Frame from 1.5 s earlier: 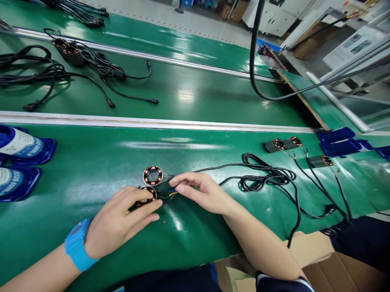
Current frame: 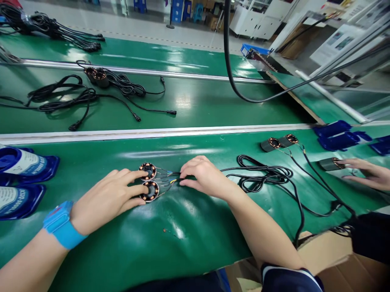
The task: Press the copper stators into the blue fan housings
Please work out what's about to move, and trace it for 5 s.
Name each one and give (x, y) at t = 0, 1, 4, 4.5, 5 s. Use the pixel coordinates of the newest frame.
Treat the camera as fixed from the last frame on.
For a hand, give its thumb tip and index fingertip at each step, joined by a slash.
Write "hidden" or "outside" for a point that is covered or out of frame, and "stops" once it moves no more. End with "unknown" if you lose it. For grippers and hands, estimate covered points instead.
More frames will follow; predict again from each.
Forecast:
copper stator with black cable: (149, 191) (142, 182) stops
copper stator with black cable: (101, 78) (101, 78) hidden (111, 192) (120, 185)
copper stator with black cable: (91, 74) (91, 74) hidden (127, 174) (133, 167)
left hand: (145, 202)/(148, 195) (123, 170)/(120, 181) unknown
right hand: (181, 185)/(182, 181) (144, 100)/(150, 90) unknown

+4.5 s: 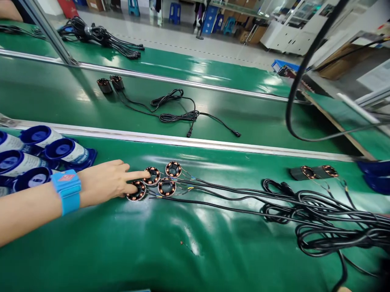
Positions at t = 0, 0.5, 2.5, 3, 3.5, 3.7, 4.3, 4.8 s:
copper stator with black cable: (136, 190) (144, 185) (149, 186) stops
copper stator with black cable: (152, 176) (158, 170) stops
copper stator with black cable: (105, 86) (105, 86) (144, 89) (162, 133) (163, 151) (162, 154) stops
copper stator with black cable: (117, 83) (117, 83) (149, 86) (171, 120) (168, 140) stops
left hand: (127, 188)/(128, 192) (139, 187)/(142, 185) (147, 91)/(145, 88) (165, 139)/(164, 125) (167, 159)/(164, 145) (166, 163)/(164, 146) (179, 140)/(180, 146) (182, 134)/(176, 140)

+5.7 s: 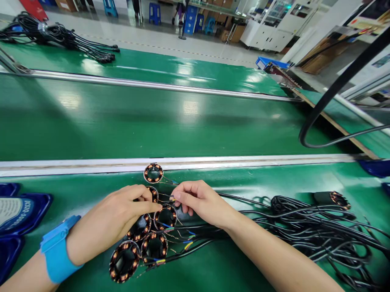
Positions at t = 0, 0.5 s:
left hand: (143, 204)/(164, 210) (146, 186)/(153, 177)
right hand: (170, 195)/(174, 203) (171, 177)/(170, 186)

